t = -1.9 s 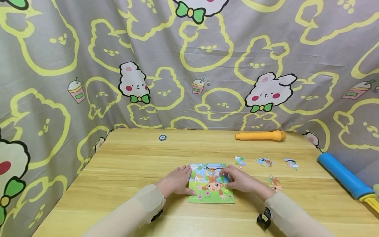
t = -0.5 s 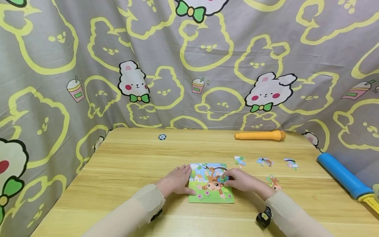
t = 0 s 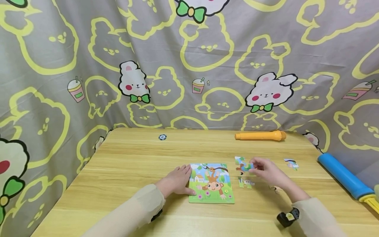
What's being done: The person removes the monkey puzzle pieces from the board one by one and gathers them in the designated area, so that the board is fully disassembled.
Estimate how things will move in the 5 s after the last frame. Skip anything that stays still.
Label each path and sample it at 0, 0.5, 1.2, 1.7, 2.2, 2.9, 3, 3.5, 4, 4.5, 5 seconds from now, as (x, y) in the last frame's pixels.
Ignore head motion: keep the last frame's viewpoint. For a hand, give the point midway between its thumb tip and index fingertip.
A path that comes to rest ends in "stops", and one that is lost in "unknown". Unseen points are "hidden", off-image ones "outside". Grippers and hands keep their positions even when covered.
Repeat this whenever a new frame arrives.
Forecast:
blue and brown jigsaw piece with tree: (245, 168) (284, 175) (304, 185) stops
right hand: (251, 171) (291, 172) (309, 182) (310, 182) (304, 173) (254, 167) (247, 169) (223, 180) (204, 191) (198, 191) (198, 192)

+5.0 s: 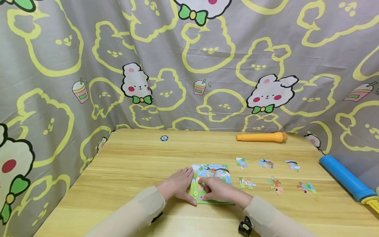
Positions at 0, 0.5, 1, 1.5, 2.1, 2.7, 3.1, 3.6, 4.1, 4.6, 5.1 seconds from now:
green corner jigsaw piece with flowers: (200, 194) (200, 193) (202, 191) (236, 198) (254, 215) stops
right hand: (200, 192) (201, 188) (209, 187) (242, 195) (259, 211) (258, 209) (238, 196) (219, 193) stops

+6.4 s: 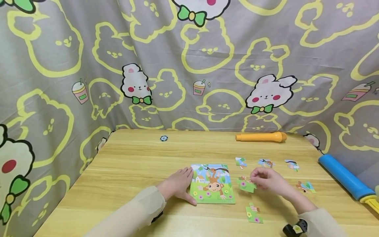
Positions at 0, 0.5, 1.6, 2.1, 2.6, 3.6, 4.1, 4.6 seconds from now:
green edge jigsaw piece with pink flower: (246, 185) (276, 205) (287, 216) (287, 216) hidden hidden hidden hidden
right hand: (253, 182) (283, 200) (290, 208) (262, 183) (231, 185) (224, 192) (223, 187) (232, 182)

